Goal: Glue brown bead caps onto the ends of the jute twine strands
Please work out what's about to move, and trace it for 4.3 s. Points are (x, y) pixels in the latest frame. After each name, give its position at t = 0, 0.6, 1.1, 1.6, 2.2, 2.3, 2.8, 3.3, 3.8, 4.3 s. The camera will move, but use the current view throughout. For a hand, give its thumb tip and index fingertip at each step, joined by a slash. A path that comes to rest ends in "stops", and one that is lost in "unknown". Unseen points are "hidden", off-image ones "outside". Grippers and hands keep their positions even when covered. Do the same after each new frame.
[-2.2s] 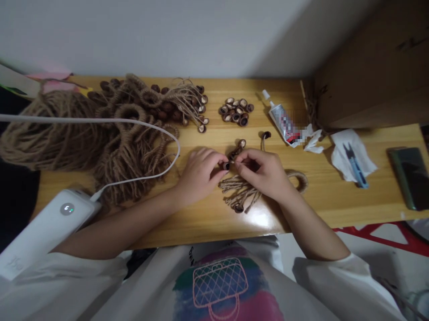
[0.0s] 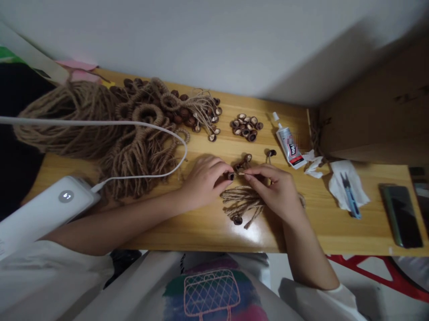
jute twine tassel with ring: (245, 199) (244, 200) (244, 200) (242, 203) (241, 204) stops
right hand: (246, 176)/(242, 174) (244, 180)/(241, 183) (242, 179)/(239, 183) (239, 179)/(236, 181) stops

